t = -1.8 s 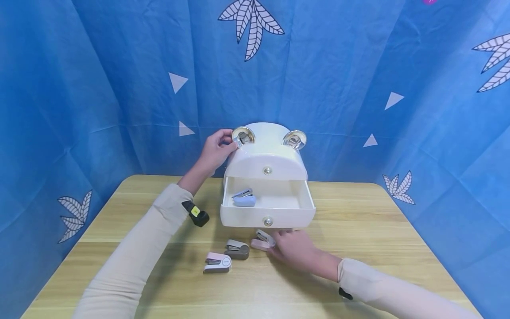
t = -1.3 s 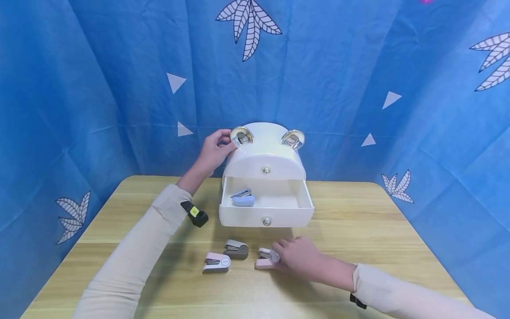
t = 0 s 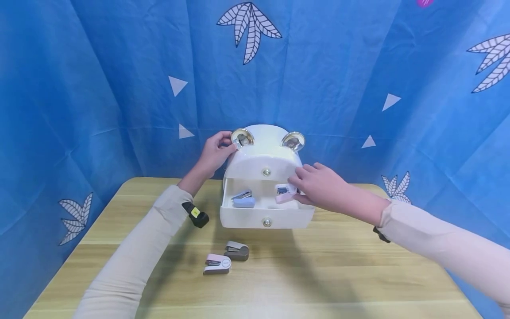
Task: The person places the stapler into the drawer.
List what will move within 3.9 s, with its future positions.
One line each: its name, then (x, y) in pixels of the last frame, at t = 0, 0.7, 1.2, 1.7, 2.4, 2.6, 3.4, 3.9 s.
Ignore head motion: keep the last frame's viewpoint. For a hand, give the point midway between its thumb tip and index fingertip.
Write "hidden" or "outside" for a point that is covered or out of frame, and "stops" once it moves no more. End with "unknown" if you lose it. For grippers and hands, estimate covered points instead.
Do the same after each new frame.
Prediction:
pink and white mini stapler: (287, 193) (275, 196) (273, 200) (274, 200) (274, 199) (274, 199) (274, 199) (272, 185)
white rectangular drawer: (267, 219) (267, 219) (267, 219) (267, 219) (267, 219) (267, 219) (267, 216) (264, 202)
right hand: (292, 191) (277, 194) (277, 195) (276, 196) (279, 225) (272, 231) (262, 225) (260, 209)

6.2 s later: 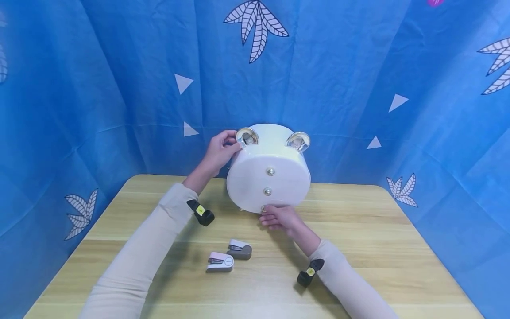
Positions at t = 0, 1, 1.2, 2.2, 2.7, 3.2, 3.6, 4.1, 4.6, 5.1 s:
gray and brown mini stapler: (240, 249) (240, 249) (240, 249) (240, 249) (240, 249) (239, 248) (238, 248) (239, 251) (243, 251) (274, 215)
white curved drawer: (265, 206) (267, 207) (267, 210) (270, 232) stops
right hand: (259, 211) (261, 213) (261, 216) (264, 243) (250, 251) (245, 253) (245, 253) (245, 253) (249, 249) (280, 217)

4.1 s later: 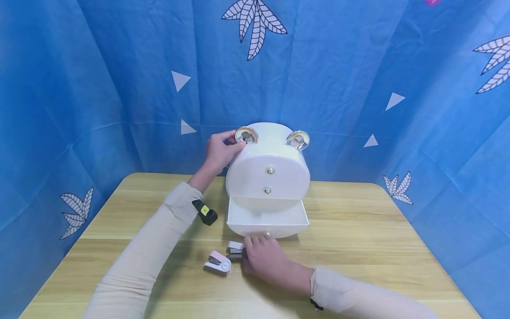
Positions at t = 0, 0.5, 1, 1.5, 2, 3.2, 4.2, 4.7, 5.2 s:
gray and brown mini stapler: (237, 251) (241, 250) (273, 213) (294, 210) (289, 213) (260, 218) stops
right hand: (244, 253) (248, 248) (279, 215) (300, 200) (295, 201) (292, 202) (228, 261) (225, 268) (225, 264)

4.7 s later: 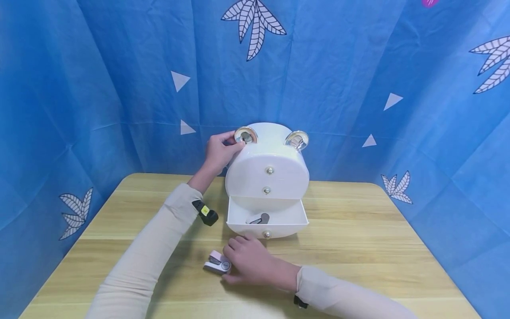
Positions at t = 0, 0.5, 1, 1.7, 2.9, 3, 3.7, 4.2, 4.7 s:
pink, white and gray mini stapler: (218, 262) (217, 264) (239, 258) (289, 206) (289, 212) (289, 212) (272, 219) stops
right hand: (223, 269) (223, 266) (241, 258) (292, 206) (294, 204) (294, 204) (289, 206) (278, 215) (272, 240)

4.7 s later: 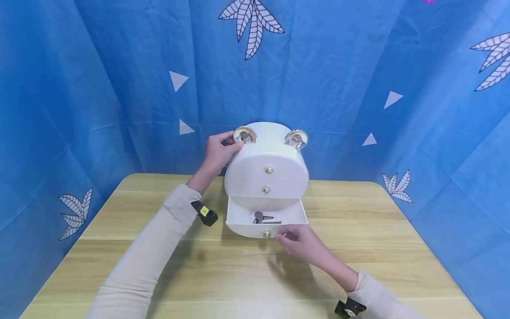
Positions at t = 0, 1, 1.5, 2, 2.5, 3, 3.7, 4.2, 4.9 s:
white curved drawer: (266, 230) (267, 230) (266, 230) (267, 228) (266, 226) (264, 221) (262, 206) stops
right hand: (271, 239) (261, 240) (261, 239) (260, 237) (261, 233) (259, 229) (256, 213) stops

